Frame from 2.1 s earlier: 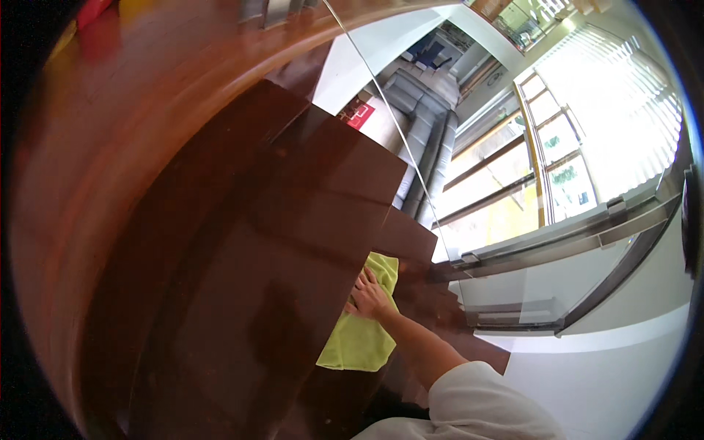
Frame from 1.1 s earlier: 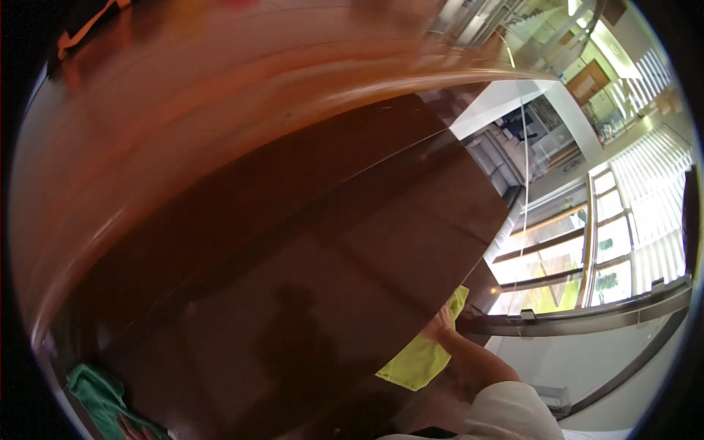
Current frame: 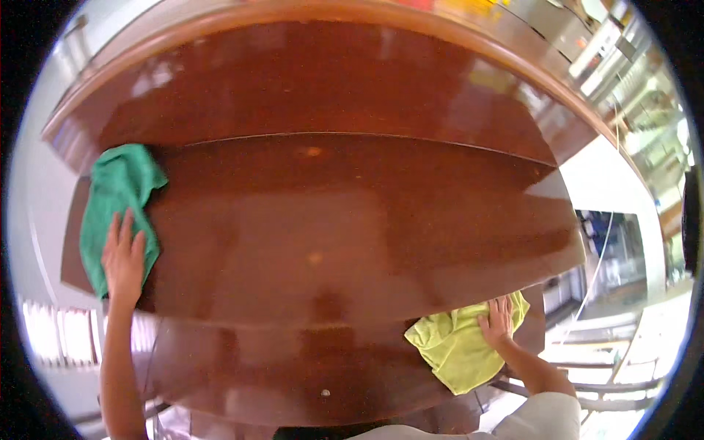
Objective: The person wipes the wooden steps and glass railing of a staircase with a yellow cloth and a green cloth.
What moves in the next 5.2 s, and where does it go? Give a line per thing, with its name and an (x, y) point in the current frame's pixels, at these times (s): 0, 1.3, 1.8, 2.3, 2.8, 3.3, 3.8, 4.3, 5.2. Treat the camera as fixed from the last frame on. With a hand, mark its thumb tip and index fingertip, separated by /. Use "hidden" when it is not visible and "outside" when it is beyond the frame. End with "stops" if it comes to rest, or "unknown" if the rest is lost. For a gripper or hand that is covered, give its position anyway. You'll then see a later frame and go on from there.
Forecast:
yellow cloth: (464, 341) (465, 317) (463, 327) (462, 331) (454, 324) (460, 325) (461, 324) (444, 373) (256, 313)
green cloth: (119, 214) (131, 196) (148, 193) (288, 181) outside outside (218, 425) stops
left hand: (136, 238)/(126, 213) (159, 210)/(144, 187) (145, 172)/(123, 156) (319, 181)/(295, 158) outside outside (307, 413)/(306, 400) (410, 350)/(402, 323) (208, 298)/(196, 264)
right hand: (481, 320)/(490, 300) (473, 307)/(487, 288) (453, 322)/(474, 307) (456, 324)/(479, 308) (448, 321)/(469, 305) (453, 318)/(474, 303) (495, 294)/(516, 279) (481, 376)/(483, 368) (293, 299)/(276, 251)

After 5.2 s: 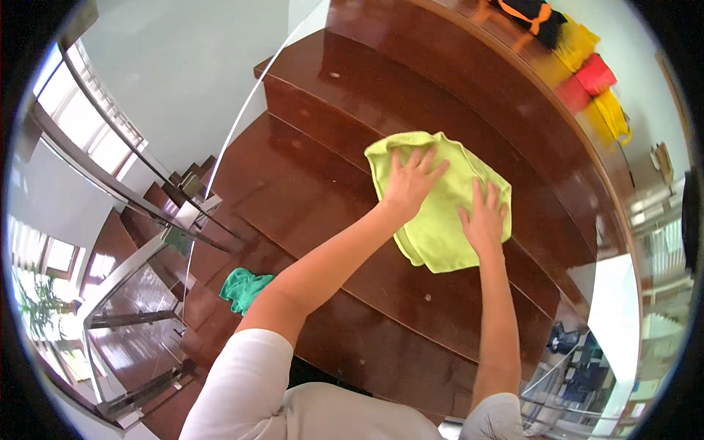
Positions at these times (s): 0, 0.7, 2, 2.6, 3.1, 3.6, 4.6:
yellow cloth: (440, 203) (318, 110) (524, 262) (536, 282) (532, 311) (481, 270) (302, 140)
left hand: (416, 176)/(444, 153) (277, 85)/(289, 63) (532, 226)/(556, 209) (474, 160)/(477, 137) (478, 164)/(484, 141) (497, 175)/(494, 147) (273, 184)/(258, 164)
right hand: (460, 210)/(477, 179) (304, 100)/(317, 74) (549, 281)/(561, 261) (558, 307)/(564, 309) (558, 306)/(560, 310) (462, 250)/(475, 247) (271, 129)/(275, 111)

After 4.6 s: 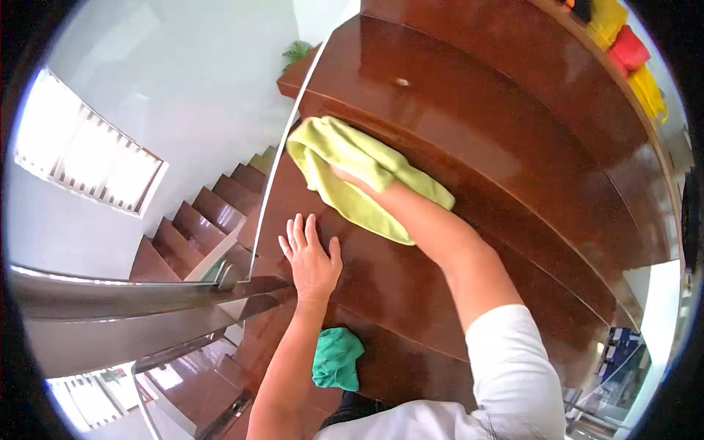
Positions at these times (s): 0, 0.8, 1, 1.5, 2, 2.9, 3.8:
yellow cloth: (361, 174) (485, 253) (548, 298) (577, 320) (612, 333) (473, 380) (339, 245)
left hand: (334, 239)/(310, 215) (301, 229)/(282, 211) (302, 227)/(284, 209) (312, 225)/(291, 208) (424, 273)/(420, 244) (465, 398)/(475, 383) (333, 264)/(303, 248)
right hand: (317, 164)/(317, 138) (492, 248)/(484, 233) (559, 296)/(560, 284) (572, 296)/(579, 294) (645, 342)/(648, 329) (501, 400)/(514, 389) (346, 213)/(343, 189)

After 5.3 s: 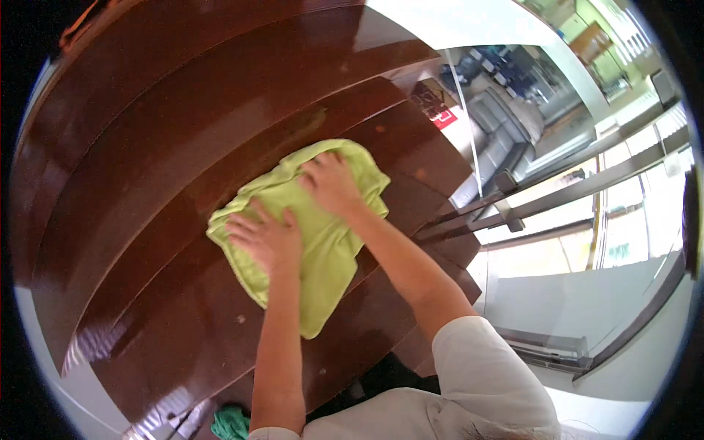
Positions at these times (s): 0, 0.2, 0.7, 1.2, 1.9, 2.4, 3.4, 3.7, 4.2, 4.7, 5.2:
yellow cloth: (306, 225) (364, 185) (372, 178) (391, 199) (191, 369) (135, 382) (98, 355) (88, 348) (115, 332) (120, 341) (161, 260)
left hand: (282, 210)/(248, 200) (354, 157)/(323, 140) (378, 158)/(374, 134) (408, 227)/(398, 187) (196, 391)/(174, 376) (107, 383)/(104, 390) unknown
right hand: (302, 181)/(303, 168) (366, 129)/(371, 114) (398, 137)/(413, 137) (417, 173)/(435, 158) (206, 377)/(193, 349) (107, 378)/(99, 367) (193, 318)/(175, 299) (196, 311)/(176, 293) (201, 309)/(181, 290) (189, 318)/(173, 296) (329, 206)/(328, 177)

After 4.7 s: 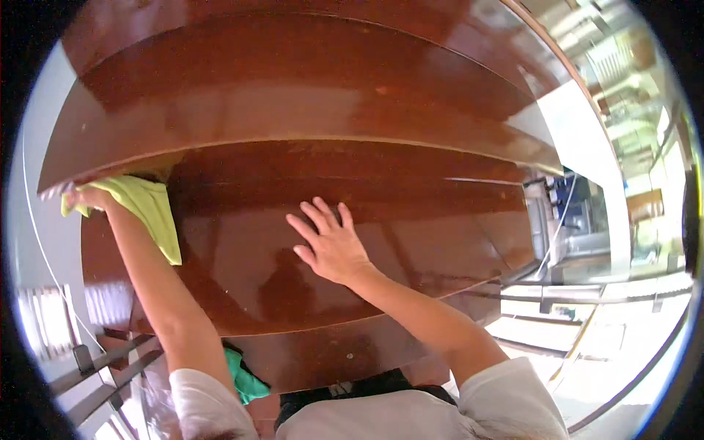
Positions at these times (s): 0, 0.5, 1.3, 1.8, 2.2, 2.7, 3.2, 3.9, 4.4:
yellow cloth: (137, 209) (326, 178) (482, 166) (465, 174) (322, 177) (133, 235) (366, 198) (471, 192) (484, 206)
left hand: (74, 194)/(75, 182) (291, 130)/(247, 141) (503, 188)/(512, 174) (489, 202)/(493, 186) (362, 196)/(347, 185) (135, 190)/(123, 179) (410, 195)/(416, 178) (502, 222)/(507, 218) (490, 219)/(497, 209)
right hand: (296, 247)/(293, 215) (473, 234)/(486, 217) (484, 231)/(497, 225) (486, 228)/(500, 222) (489, 228)/(502, 221) (490, 229)/(503, 223) (488, 230)/(501, 225) (476, 227)/(491, 224) (474, 293)/(483, 282)

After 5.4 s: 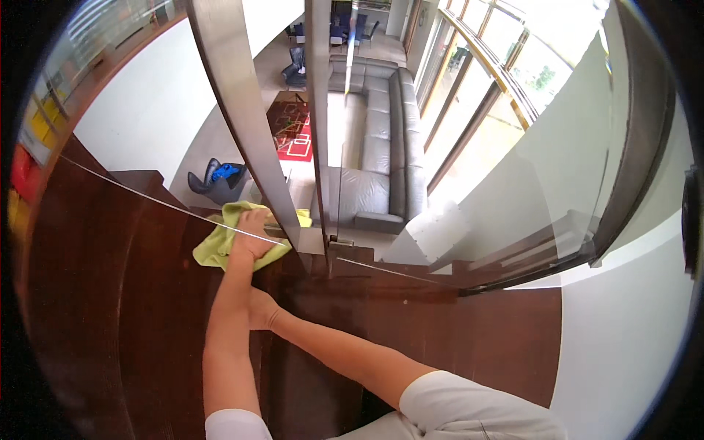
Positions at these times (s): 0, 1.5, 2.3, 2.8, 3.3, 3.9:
yellow cloth: (242, 235) (245, 364) outside outside outside outside
left hand: (277, 232)/(274, 214) (272, 380)/(248, 408) outside outside outside outside
right hand: (228, 317)/(220, 297) (268, 343)/(246, 349) outside (185, 361)/(173, 363) (191, 356)/(176, 357) (192, 356)/(176, 357)

